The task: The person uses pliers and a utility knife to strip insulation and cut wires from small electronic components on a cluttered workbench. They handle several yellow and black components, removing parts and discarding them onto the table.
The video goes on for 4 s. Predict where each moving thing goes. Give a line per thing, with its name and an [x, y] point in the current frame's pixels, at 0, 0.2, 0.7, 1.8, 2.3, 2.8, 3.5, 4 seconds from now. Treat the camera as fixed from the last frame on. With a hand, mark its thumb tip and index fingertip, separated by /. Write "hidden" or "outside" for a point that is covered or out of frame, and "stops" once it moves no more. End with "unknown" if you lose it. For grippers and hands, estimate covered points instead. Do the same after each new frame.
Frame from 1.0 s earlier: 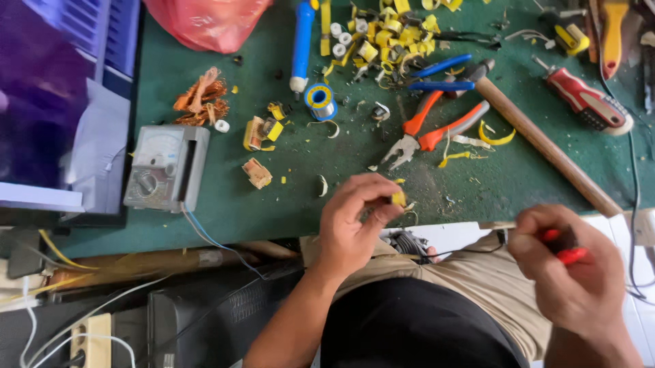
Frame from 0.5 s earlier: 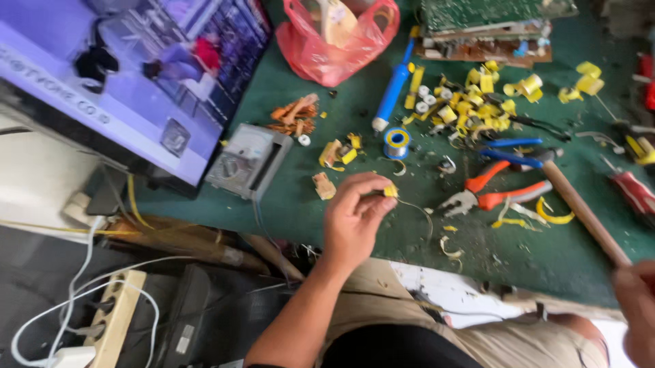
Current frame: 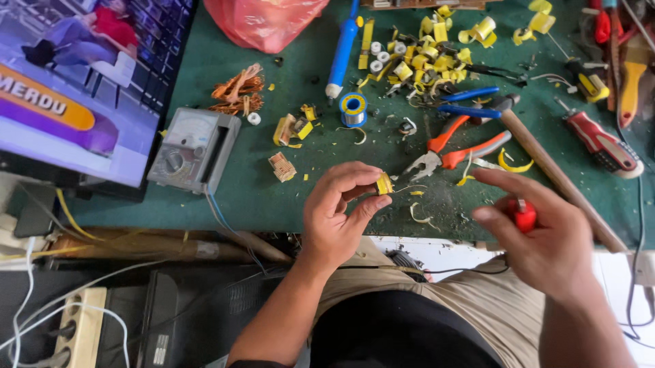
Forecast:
small yellow and black coil component: [384, 184] [395, 191] [371, 181] [378, 193] [410, 196] [405, 232] [414, 217] [434, 258]
red utility knife: [523, 215] [456, 222] [475, 273] [555, 141] [567, 155] stops
thin copper wire strand: [407, 187] [405, 193] [400, 210] hidden [422, 214] [431, 220] [447, 229] [468, 234]
left hand: [383, 199]/[372, 179] [397, 204]/[389, 186] [372, 188]/[362, 180] [375, 205]/[380, 182] [411, 209]/[404, 189] [401, 232]/[409, 224] [406, 215]/[415, 207] [433, 266]/[434, 246]
right hand: [474, 213]/[479, 179] [423, 227]/[420, 201] [457, 267]/[444, 273] [533, 140]/[547, 118] [432, 232]/[428, 229] [510, 275]/[491, 282] [577, 314]/[570, 252] [488, 217]/[485, 217]

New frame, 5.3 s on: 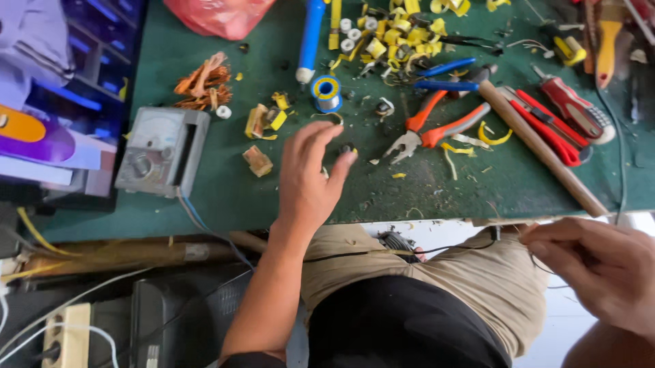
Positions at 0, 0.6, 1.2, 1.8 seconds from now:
left hand: [350, 151]/[340, 128] [373, 228]/[380, 248] [409, 257]/[418, 279] [425, 251]/[430, 272]
right hand: [532, 244]/[526, 238] [540, 191]/[533, 183] [506, 202]/[490, 195] [447, 229]/[438, 223]

